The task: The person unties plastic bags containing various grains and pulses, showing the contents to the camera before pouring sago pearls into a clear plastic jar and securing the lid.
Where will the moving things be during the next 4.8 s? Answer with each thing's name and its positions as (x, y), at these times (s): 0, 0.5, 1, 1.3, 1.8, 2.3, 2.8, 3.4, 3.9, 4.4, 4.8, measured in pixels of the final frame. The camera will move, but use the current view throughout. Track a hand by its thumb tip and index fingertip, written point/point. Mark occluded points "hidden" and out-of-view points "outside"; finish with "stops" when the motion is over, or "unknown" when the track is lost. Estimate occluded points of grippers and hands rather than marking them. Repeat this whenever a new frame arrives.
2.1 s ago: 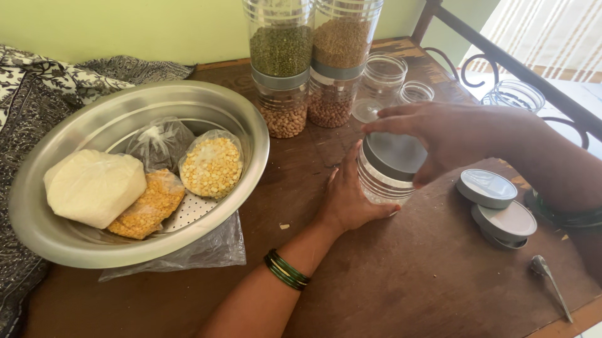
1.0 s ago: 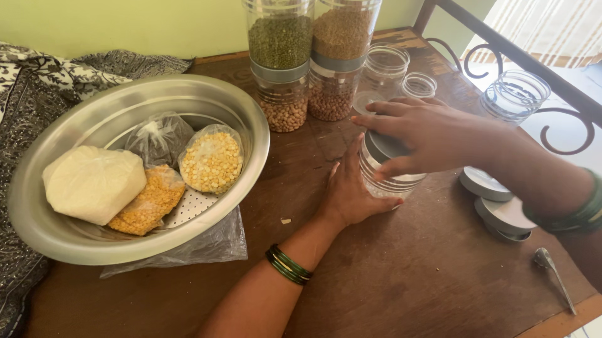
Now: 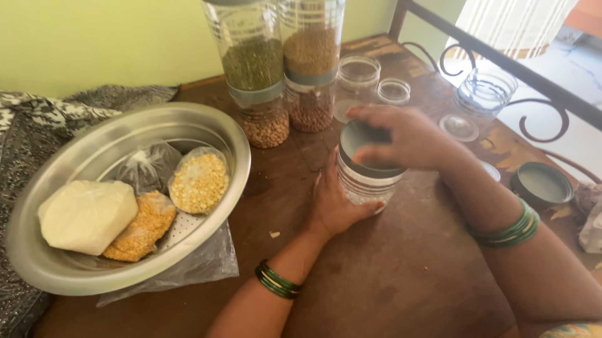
clear jar of white sago pearls: (368, 181) (367, 184) (366, 186) (368, 184) (367, 147) (361, 105) (362, 100) stops
grey round jar lid: (373, 147) (375, 148) (373, 147) (374, 147) (371, 110) (364, 68) (368, 64) stops
medium empty clear jar: (356, 84) (354, 89) (414, 90) (419, 91) (428, 84) stops
left hand: (380, 204)/(334, 144) (380, 206)/(331, 148) (377, 207)/(329, 150) (381, 205)/(330, 148) (352, 185)/(329, 151) (351, 189)/(331, 153) (354, 189)/(339, 160) (356, 187)/(346, 172) (347, 182)/(326, 154) (355, 179)/(316, 149) (339, 167)/(315, 143)
right hand: (359, 150)/(351, 108) (370, 88)/(368, 86) (437, 84)/(434, 88) (405, 84)/(411, 68) (366, 150)/(370, 77) (354, 100)/(373, 41) (343, 153)/(343, 130) (337, 175)/(327, 163) (331, 175)/(318, 161) (211, 183)/(187, 173) (202, 178)/(184, 169)

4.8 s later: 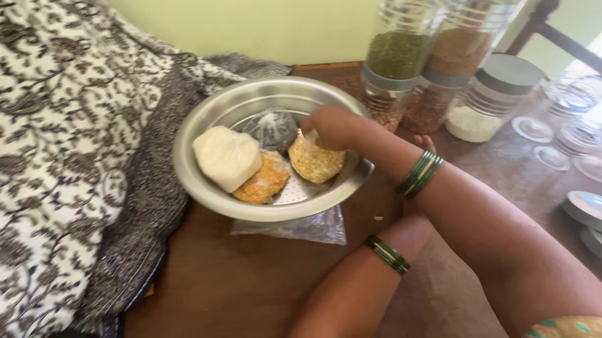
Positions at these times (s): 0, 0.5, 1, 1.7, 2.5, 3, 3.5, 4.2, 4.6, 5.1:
plastic bag of yellow split pulses: (316, 157) (330, 150) (323, 150) stops
plastic bag of dark seeds: (272, 131) (272, 131) (278, 134) (286, 140) (382, 108) (427, 200) (421, 206) (431, 206) stops
left hand: (446, 171)/(428, 143) (459, 168)/(442, 134) (458, 139)/(438, 100) (260, 112)/(246, 115) (369, 128)/(348, 91) (419, 169)/(423, 165) (423, 176)/(424, 172) (436, 183)/(439, 169) (431, 178)/(431, 169) (427, 178)/(425, 173)
right hand: (319, 147)/(305, 136) (333, 141)/(325, 128) (254, 145)/(228, 130) (274, 126)/(263, 120) (384, 89)/(381, 69) (429, 180)/(431, 168) (424, 193)/(429, 180) (434, 181)/(440, 172) (439, 176)/(441, 170) (438, 182)/(442, 179)

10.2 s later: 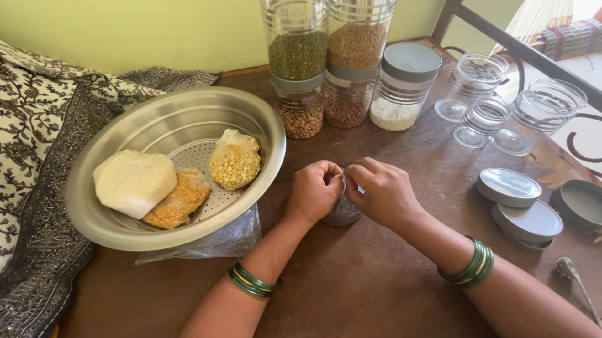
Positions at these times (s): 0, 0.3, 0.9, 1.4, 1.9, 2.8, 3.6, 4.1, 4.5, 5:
plastic bag of dark seeds: (341, 207) (342, 208) (342, 204) (343, 207) (347, 199) (338, 206) (344, 193) (345, 197) (347, 196) (342, 190)
left hand: (342, 176)/(339, 175) (343, 177)/(341, 175) (342, 176)/(341, 174) (344, 177)/(342, 174) (339, 165)/(337, 165) (337, 167)/(336, 165) (320, 169)/(325, 168) (339, 173)/(332, 163) (333, 165)/(335, 158) (316, 156)/(321, 149)
right hand: (348, 179)/(350, 174) (349, 178)/(352, 175) (349, 175)/(348, 173) (352, 177)/(353, 174) (364, 167)/(361, 165) (343, 188)/(344, 177) (365, 163)/(365, 158) (352, 184)/(353, 164) (368, 167)/(369, 157) (375, 164)/(376, 144)

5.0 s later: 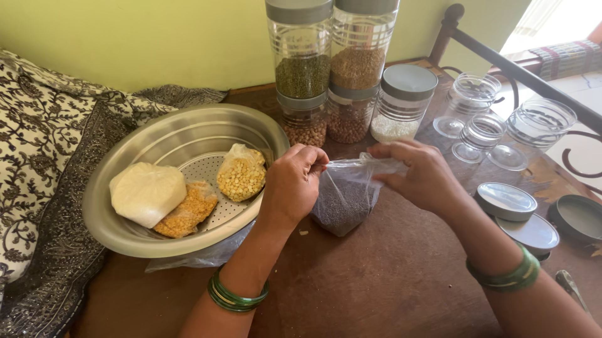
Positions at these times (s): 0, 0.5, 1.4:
left hand: (319, 166)/(324, 159) (289, 155)/(306, 143) (294, 170)/(300, 175)
right hand: (376, 174)/(376, 155) (399, 168)/(404, 163) (394, 159)/(387, 149)

